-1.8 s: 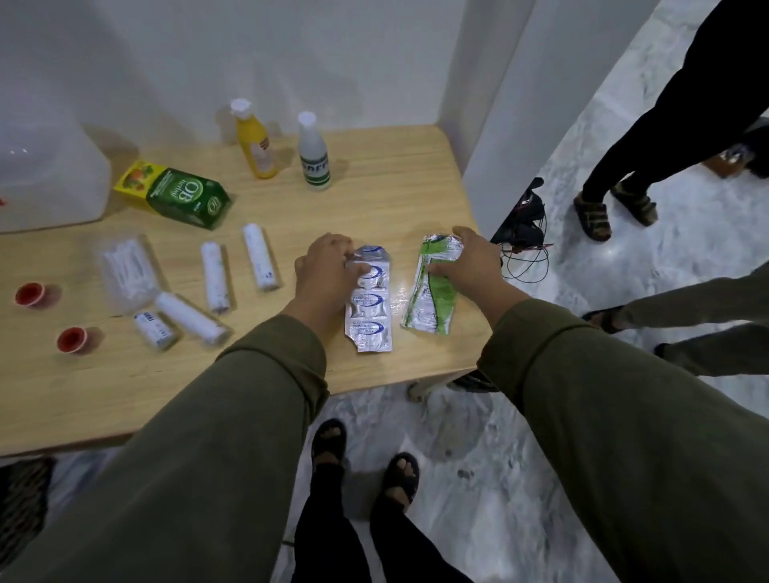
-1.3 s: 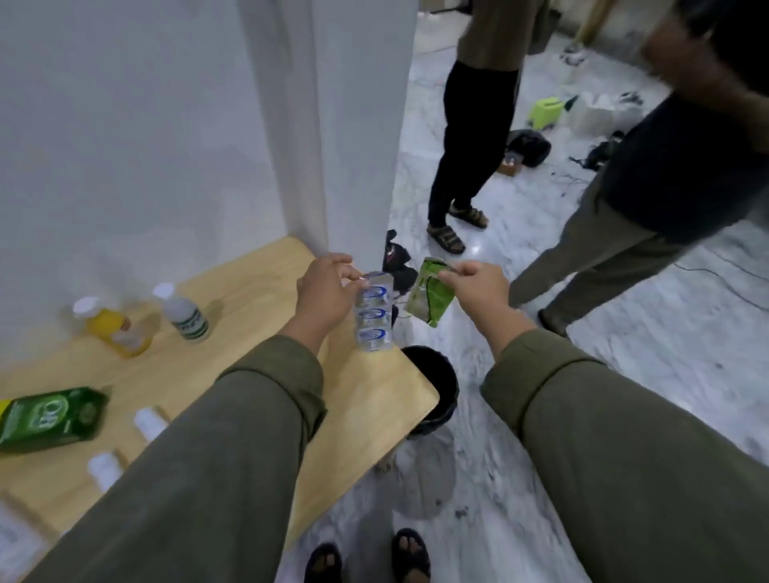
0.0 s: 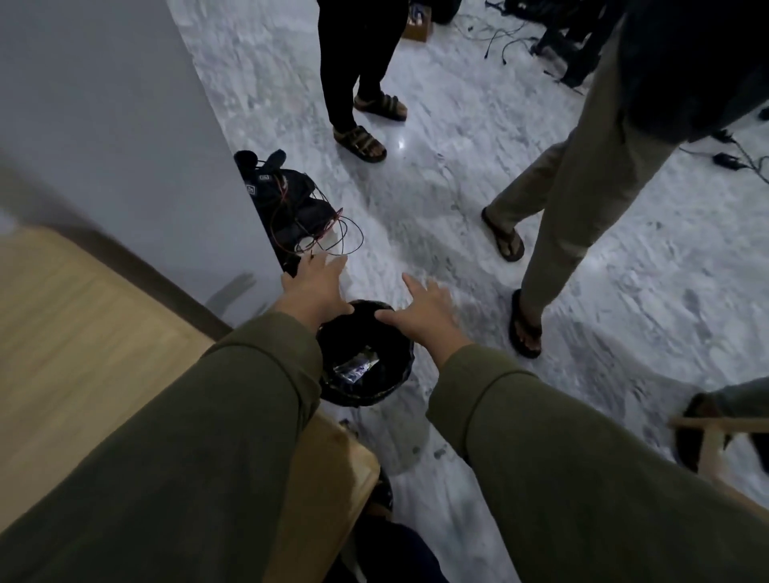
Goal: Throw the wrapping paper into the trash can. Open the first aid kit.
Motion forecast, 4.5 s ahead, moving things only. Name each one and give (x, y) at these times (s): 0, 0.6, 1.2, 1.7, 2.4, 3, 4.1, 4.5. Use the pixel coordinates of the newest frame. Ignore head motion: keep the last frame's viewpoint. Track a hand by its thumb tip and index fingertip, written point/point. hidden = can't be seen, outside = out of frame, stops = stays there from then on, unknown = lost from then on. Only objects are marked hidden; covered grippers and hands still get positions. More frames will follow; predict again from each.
left hand: (351, 305)/(342, 251) (131, 289)/(80, 145) unknown
right hand: (377, 310)/(407, 271) (249, 268)/(293, 145) unknown

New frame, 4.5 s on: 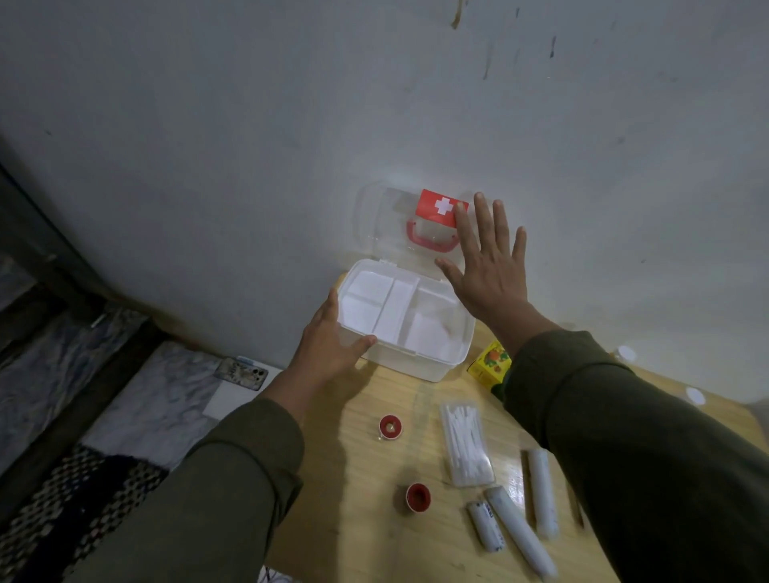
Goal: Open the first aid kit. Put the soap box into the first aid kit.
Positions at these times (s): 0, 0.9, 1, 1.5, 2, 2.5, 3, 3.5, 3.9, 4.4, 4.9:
green and yellow box: (495, 369) (495, 369) (495, 369) (495, 369) (514, 367) (538, 316) (457, 301) (455, 297) (450, 288) (437, 305) (426, 307)
left hand: (375, 335)/(332, 283) (440, 337)/(406, 265) (447, 345)/(408, 273) (426, 366)/(364, 299) (429, 356)/(361, 298) (423, 346)/(360, 285) (390, 340)/(337, 277) stops
right hand: (435, 257)/(462, 206) (532, 316)/(581, 261) (538, 351)/(589, 297) (523, 412)/(561, 366) (529, 400)/(557, 354) (542, 326)/(594, 262) (456, 323)/(488, 283) (459, 320)/(486, 273) (447, 305)/(467, 254) (434, 325)/(456, 281) (419, 323)/(444, 285)

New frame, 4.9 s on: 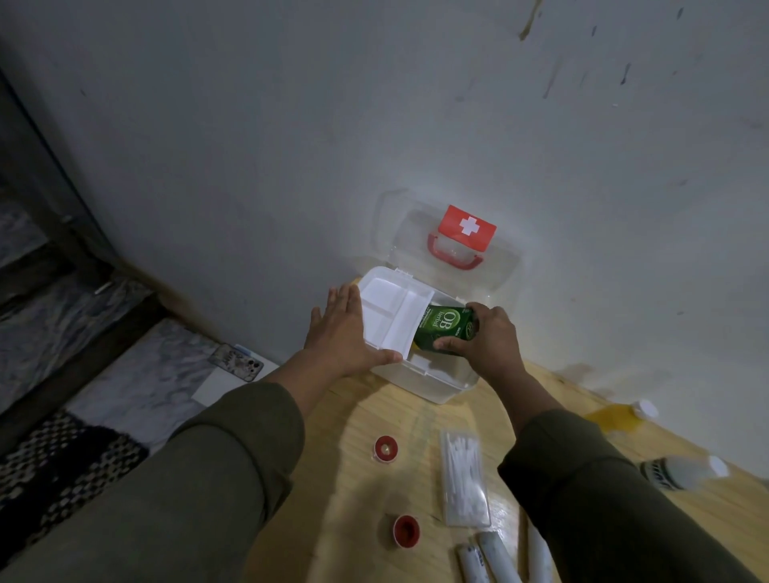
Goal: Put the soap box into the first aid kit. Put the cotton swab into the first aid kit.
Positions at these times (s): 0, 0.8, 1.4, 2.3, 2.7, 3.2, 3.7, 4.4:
green and yellow box: (441, 327) (424, 338) stops
clear pack of cotton swabs: (464, 478) (464, 478) (464, 478) (464, 478) (464, 478) (464, 478) (461, 467) (492, 359)
left hand: (400, 352)/(356, 278) (400, 353)/(353, 278) (399, 353)/(355, 278) (413, 368)/(372, 305) (413, 374)/(368, 310) (415, 377)/(369, 314) (418, 371)/(372, 308) (407, 367)/(371, 286)
right hand: (432, 343)/(462, 306) (447, 287)/(459, 269) (440, 297)/(454, 281) (542, 557)/(572, 519) (526, 564)/(559, 521) (506, 554)/(540, 511) (446, 493)/(488, 460) (487, 356)/(546, 312)

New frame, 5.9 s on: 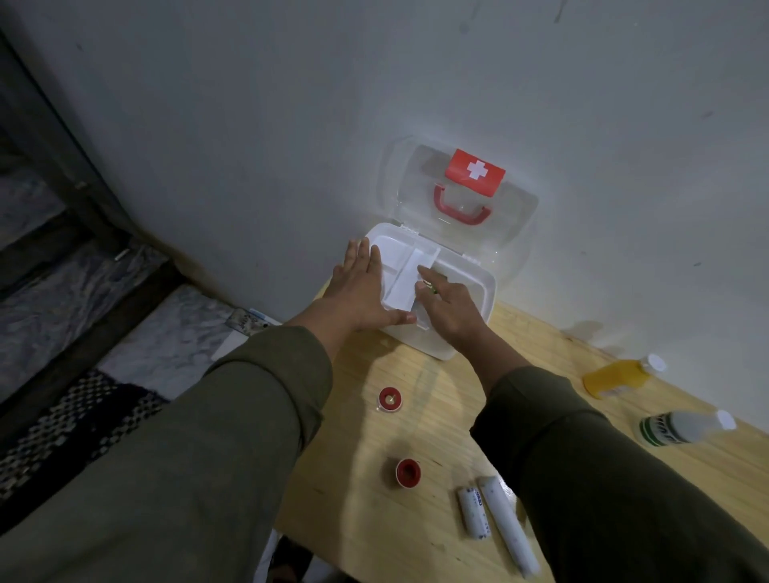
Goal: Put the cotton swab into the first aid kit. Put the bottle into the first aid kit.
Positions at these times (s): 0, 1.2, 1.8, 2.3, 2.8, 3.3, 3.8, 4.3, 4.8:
clear pack of cotton swabs: (424, 317) (433, 318) (435, 319) (433, 321) (443, 328) stops
yellow bottle with white cap: (621, 376) (621, 376) (621, 376) (621, 376) (621, 376) (621, 376) (621, 376) (622, 383) (605, 349)
white bottle with green label: (682, 427) (682, 427) (682, 427) (682, 427) (682, 427) (682, 427) (682, 427) (680, 425) (673, 394)
left hand: (412, 316)/(374, 241) (413, 317)/(372, 240) (412, 317)/(373, 241) (412, 316)/(373, 240) (427, 309)/(399, 232) (593, 368)/(605, 308) (646, 388)/(670, 356) (646, 372)/(667, 361) (631, 341)/(652, 330)
right hand: (415, 281)/(418, 265) (405, 295)/(457, 252) (408, 292)/(453, 251) (410, 280)/(452, 249) (463, 286)/(491, 258) (656, 405)/(687, 383) (715, 441)/(745, 416) (700, 419)/(709, 400) (690, 380)/(697, 359)

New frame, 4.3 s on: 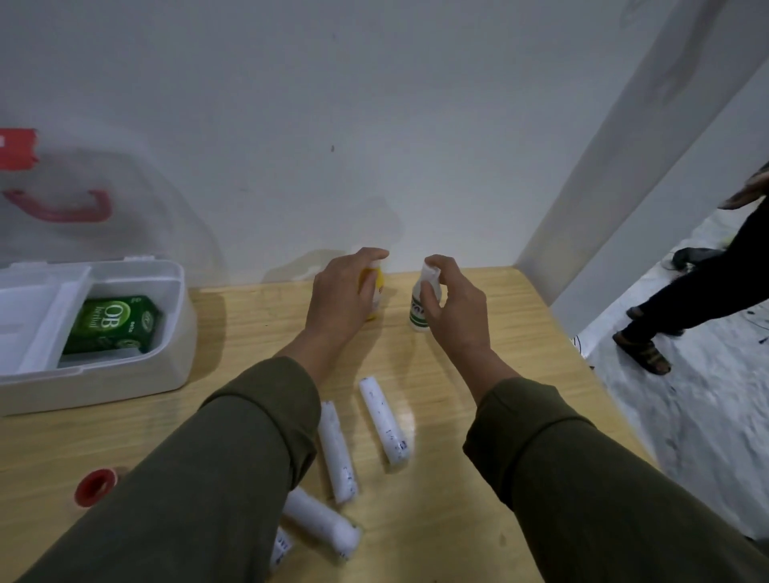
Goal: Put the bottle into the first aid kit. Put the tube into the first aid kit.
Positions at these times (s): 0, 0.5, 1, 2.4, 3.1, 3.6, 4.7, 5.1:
yellow bottle with white cap: (374, 292) (327, 271) (138, 237) (163, 293) (154, 290) hidden (153, 279) (153, 279)
white bottle with green label: (424, 298) (388, 275) (175, 240) (135, 316) (126, 320) (138, 310) stops
white wrapped tube: (336, 451) (336, 451) (336, 451) (336, 451) (336, 451) (336, 451) (323, 435) (166, 318)
white wrapped tube: (384, 420) (384, 420) (384, 420) (384, 420) (384, 420) hidden (375, 413) (266, 319)
left hand: (371, 270)/(383, 250) (323, 248)/(336, 228) (102, 194)/(128, 166) (135, 275)/(157, 263) (115, 278)/(139, 248) (135, 260)/(153, 228) (333, 416)/(320, 387) (178, 303)/(170, 260)
right hand: (427, 283)/(426, 263) (388, 254)/(385, 233) (170, 202)/(176, 174) (141, 304)/(146, 275) (135, 312)/(152, 263) (238, 316)/(254, 266) (361, 394)/(356, 369) (261, 300)/(264, 263)

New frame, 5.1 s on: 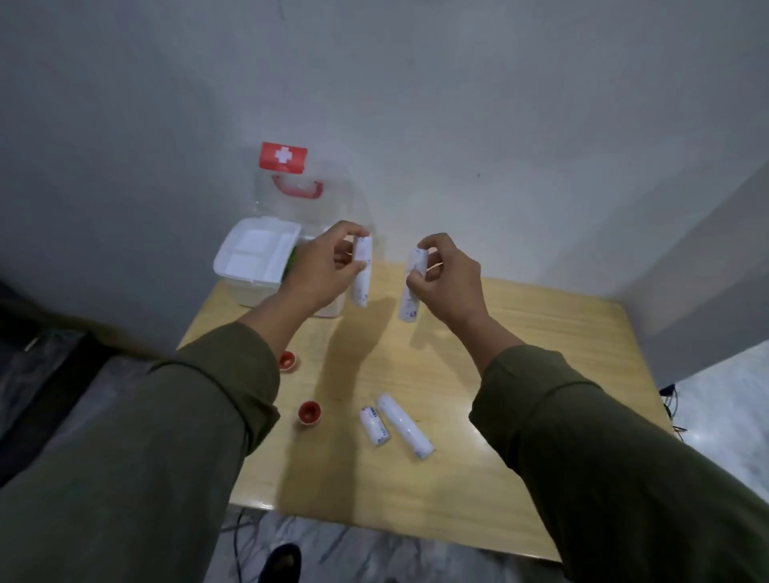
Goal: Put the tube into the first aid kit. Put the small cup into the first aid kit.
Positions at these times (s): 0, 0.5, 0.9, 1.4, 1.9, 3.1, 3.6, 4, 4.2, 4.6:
white wrapped tube: (362, 269) (291, 240) (297, 257) (306, 269) (311, 275) (309, 275) (309, 275) hidden hidden hidden
white wrapped tube: (413, 285) (318, 238) (309, 254) (319, 268) (324, 275) (325, 277) (325, 277) hidden hidden hidden
small red and white cup: (286, 361) (286, 361) (286, 361) (286, 361) (286, 361) (286, 361) (279, 355) (205, 283) (217, 241) (243, 220)
small red and white cup: (309, 412) (309, 412) (309, 412) (309, 412) (309, 412) (309, 412) (310, 393) (263, 298) (253, 260) (261, 238)
left hand: (366, 263)/(368, 236) (305, 240)/(308, 215) (308, 264)/(314, 242) (308, 275)/(316, 264) (311, 276)/(319, 268) (289, 383)/(274, 339) (291, 369)/(281, 342) (218, 296)/(208, 267) (223, 251)/(220, 225) (245, 227)/(249, 209)
right hand: (412, 272)/(419, 250) (326, 241)/(338, 222) (319, 259)/(324, 243) (326, 274)/(331, 263) (326, 278)/(334, 273) (300, 431)/(318, 387) (298, 408)/(312, 379) (248, 310)/(271, 285) (237, 267)/(262, 249) (246, 241)/(272, 229)

